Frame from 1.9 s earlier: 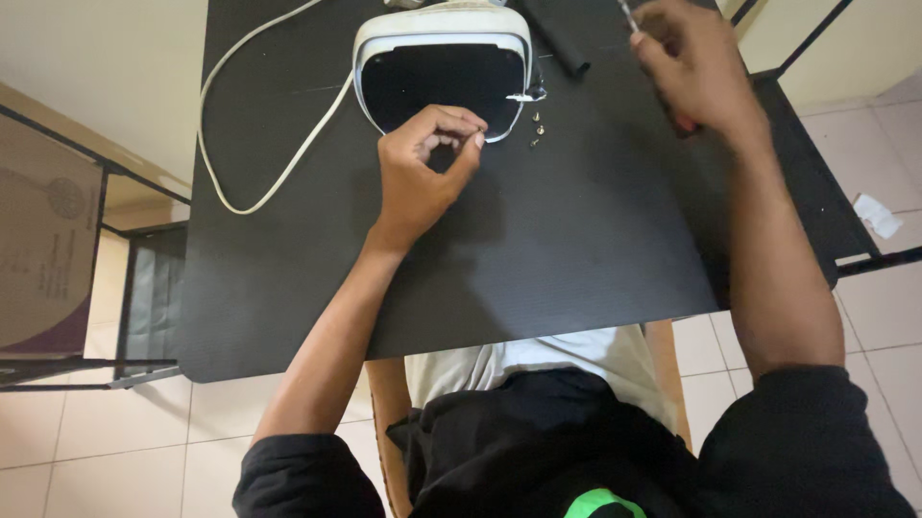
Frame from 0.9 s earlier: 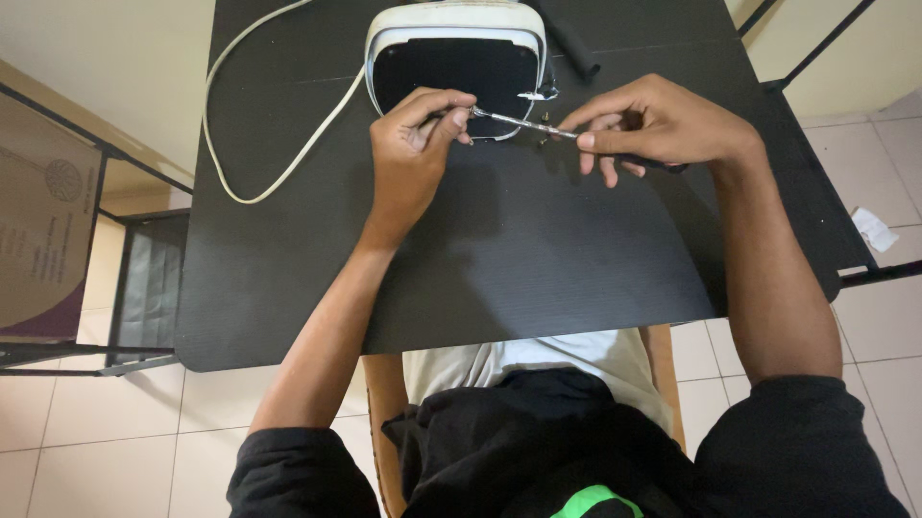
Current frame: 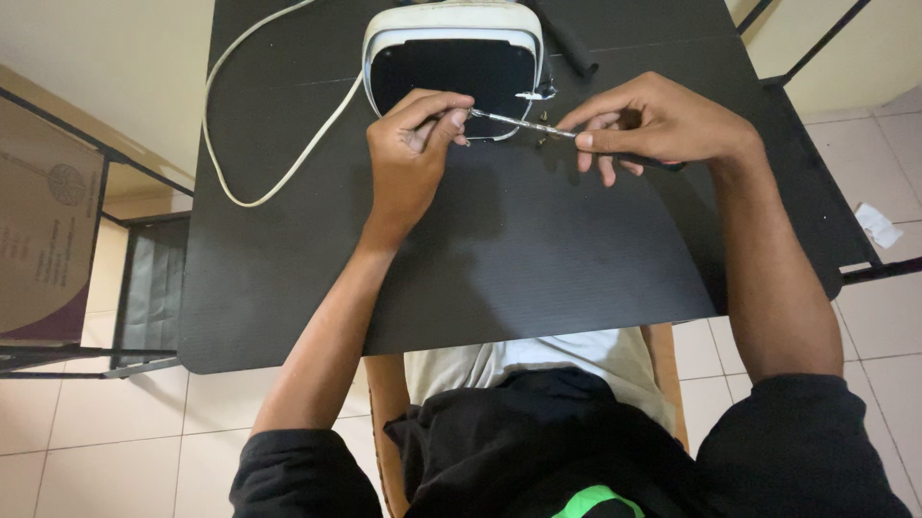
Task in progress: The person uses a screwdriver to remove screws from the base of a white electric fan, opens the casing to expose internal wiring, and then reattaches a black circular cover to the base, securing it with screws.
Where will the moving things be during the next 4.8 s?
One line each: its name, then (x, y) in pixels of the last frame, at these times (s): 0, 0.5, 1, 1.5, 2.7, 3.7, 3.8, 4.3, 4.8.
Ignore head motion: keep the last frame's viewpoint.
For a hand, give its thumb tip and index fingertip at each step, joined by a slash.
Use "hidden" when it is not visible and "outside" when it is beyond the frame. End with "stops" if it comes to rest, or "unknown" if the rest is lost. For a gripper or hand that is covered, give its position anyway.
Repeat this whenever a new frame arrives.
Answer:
red and black screwdriver: (579, 138) (567, 154) (546, 195) (530, 209) (518, 191) (519, 193) (520, 193) (531, 191) (531, 191)
small metal screw: (471, 111) (454, 104) (515, 68) (530, 76) (519, 56) (519, 57) (520, 56) (516, 55) (525, 55)
left hand: (464, 113)/(470, 98) (449, 105)/(459, 93) (508, 83)/(534, 78) (522, 86)/(544, 84) (508, 77)/(532, 71) (508, 72)/(534, 68) (508, 73)/(536, 71) (510, 84)/(533, 85) (517, 100)/(542, 97)
right hand: (583, 140)/(559, 131) (562, 151)/(534, 146) (552, 192)/(523, 189) (524, 249)/(504, 255) (515, 226)/(494, 241) (521, 221)/(495, 238) (523, 220)/(495, 237) (540, 213)/(499, 215) (538, 206)/(510, 224)

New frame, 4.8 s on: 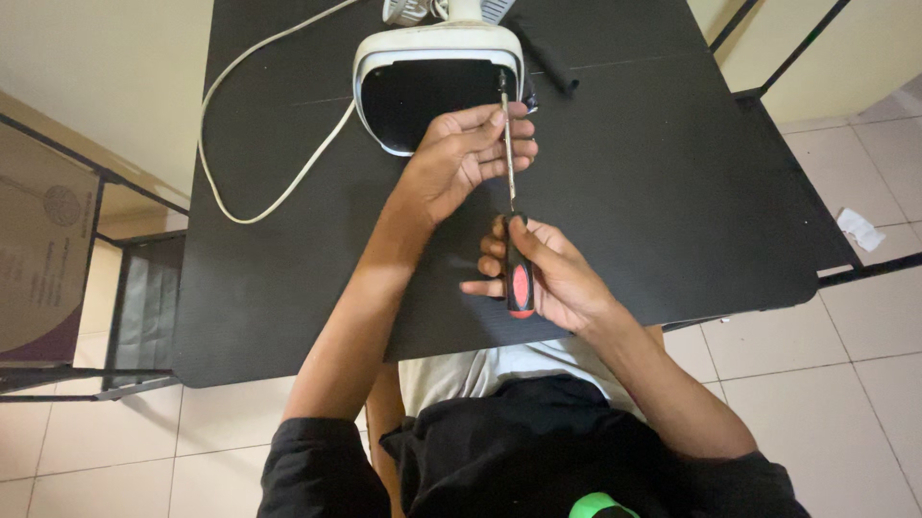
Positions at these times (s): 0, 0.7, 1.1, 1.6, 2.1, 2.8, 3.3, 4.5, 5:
left hand: (497, 115)/(520, 112) (502, 117)/(524, 119) (504, 120)/(523, 123) (508, 126)/(524, 129) stops
right hand: (520, 215)/(494, 234) (538, 203)/(501, 215) (546, 203)/(515, 218) (549, 205)/(514, 220) (546, 207)/(511, 224) (544, 206)/(506, 228) (541, 207)/(506, 230) (553, 201)/(513, 225) (543, 202)/(505, 223)

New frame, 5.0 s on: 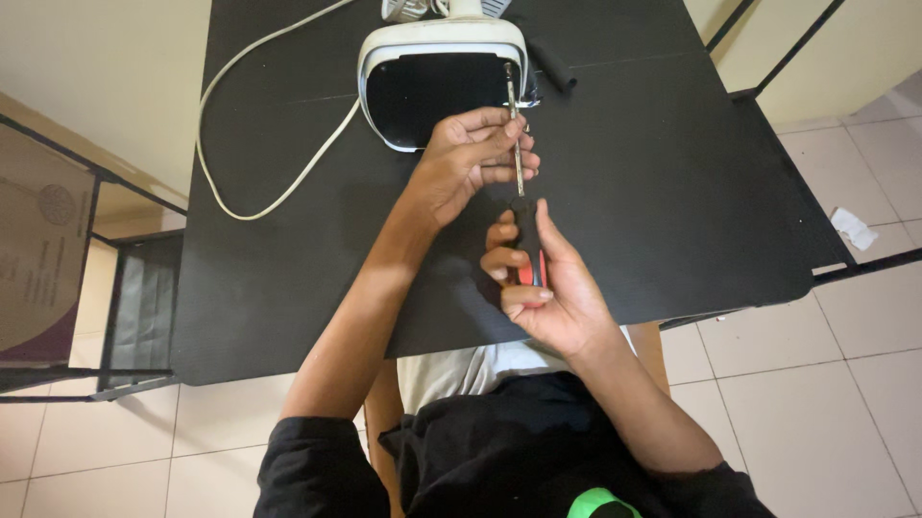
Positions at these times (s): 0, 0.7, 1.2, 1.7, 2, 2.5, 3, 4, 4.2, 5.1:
left hand: (515, 125)/(524, 124) (504, 59)/(514, 10) (499, 67)/(511, 22) (498, 66)/(512, 23) (500, 62)/(511, 25) stops
right hand: (549, 200)/(511, 220) (551, 198)/(520, 223) (560, 190)/(523, 222) (562, 187)/(522, 217) (555, 188)/(522, 209) (557, 183)/(522, 202) (561, 180)/(525, 202) (556, 177)/(523, 205) (553, 178)/(517, 196) (543, 179)/(506, 198)

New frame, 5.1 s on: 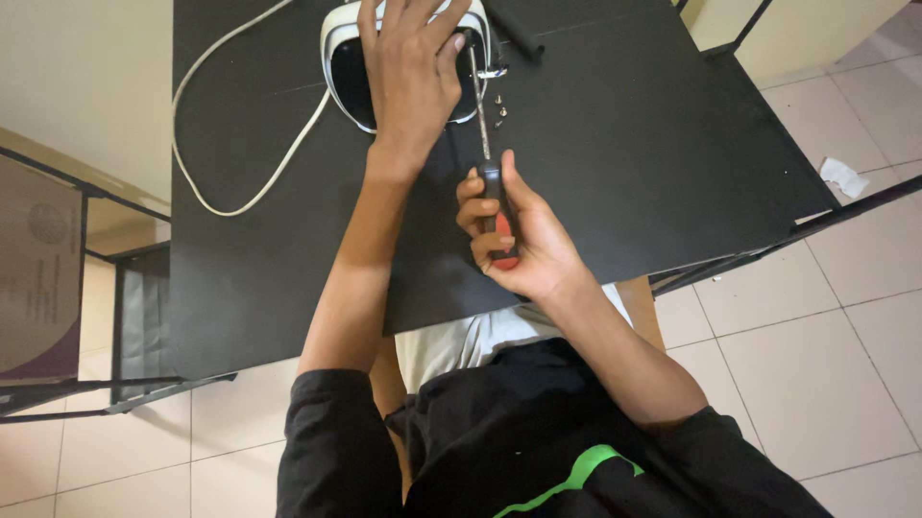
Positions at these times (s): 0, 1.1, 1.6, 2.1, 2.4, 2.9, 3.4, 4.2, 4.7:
red and black screwdriver: (487, 157) (490, 152) (492, 155) (494, 154) (495, 153) (501, 145) (495, 147) (602, 165) (606, 163)
left hand: (458, 33)/outside (461, 34)/outside (464, 36)/outside (463, 33)/(467, 14) (460, 38)/(473, 7) (463, 33)/(470, 20) (468, 29)/(469, 19) (517, 130)/(507, 124) (509, 135)/(502, 127)
right hand: (516, 152)/(481, 175) (518, 148)/(482, 165) (525, 152)/(484, 159) (524, 147)/(478, 154) (518, 148)/(478, 159) (527, 142)/(495, 143) (520, 153)/(501, 145) (606, 174)/(597, 185) (603, 186)/(598, 182)

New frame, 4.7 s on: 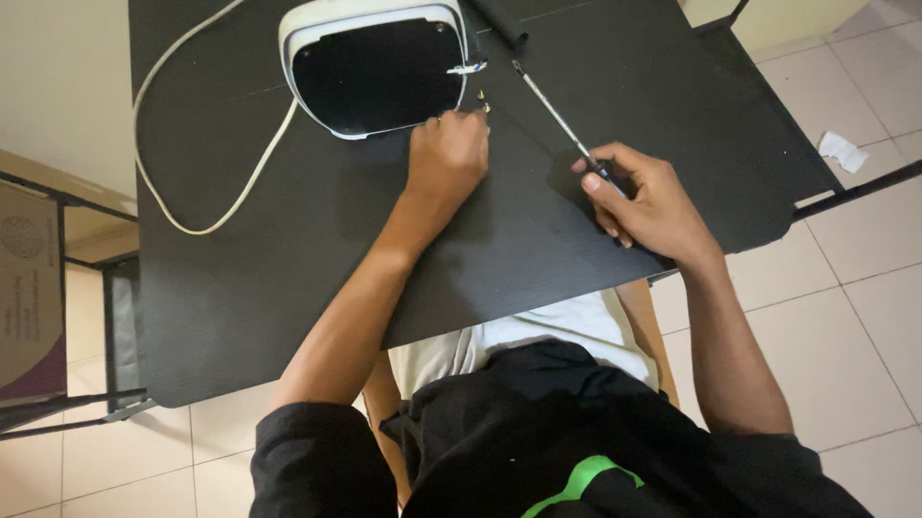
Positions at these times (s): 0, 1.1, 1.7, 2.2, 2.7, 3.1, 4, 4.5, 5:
red and black screwdriver: (586, 155) (595, 170) (586, 166) (585, 166) (575, 166) (484, 177) (328, 202) (324, 195) (321, 190)
small metal screw: hidden (514, 80) (493, 85) (492, 81) (483, 78) (427, 73) (279, 59) stops
left hand: (485, 127)/(478, 119) (503, 93)/(512, 68) (481, 87)/(494, 61) (487, 87)/(496, 63) (486, 87)/(491, 62) (405, 50)/(420, 33) (272, 78)/(301, 75) (278, 74)/(303, 74) (273, 68)/(302, 69)
right hand: (583, 180)/(578, 176) (585, 191)/(592, 169) (579, 190)/(593, 167) (579, 191)/(592, 165) (573, 192)/(578, 169) (500, 195)/(477, 216) (314, 222)/(315, 242) (308, 208)/(310, 233) (309, 201)/(310, 228)

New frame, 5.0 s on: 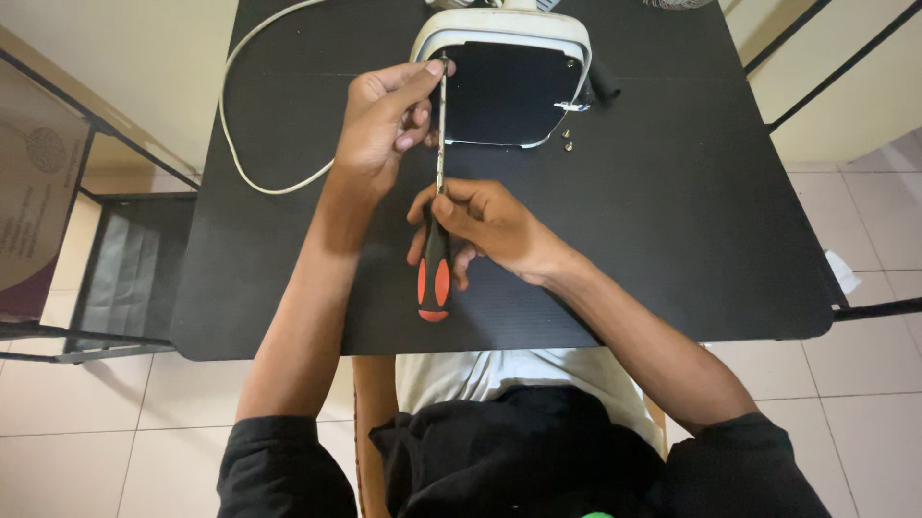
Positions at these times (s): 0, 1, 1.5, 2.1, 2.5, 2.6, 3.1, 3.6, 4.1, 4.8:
left hand: (435, 66)/(454, 74) (437, 76)/(449, 103) (435, 81)/(451, 96) (437, 88)/(455, 98) (437, 85)/(457, 92) (436, 84)/(456, 91) (438, 87)/(453, 96) stops
right hand: (438, 197)/(417, 220) (458, 204)/(422, 194) (464, 208)/(423, 192) (459, 204)/(418, 181) (454, 204)/(414, 180) (456, 203)/(413, 184) (457, 203)/(411, 170) (452, 205)/(414, 175) (455, 205)/(420, 182) (454, 207)/(417, 183)

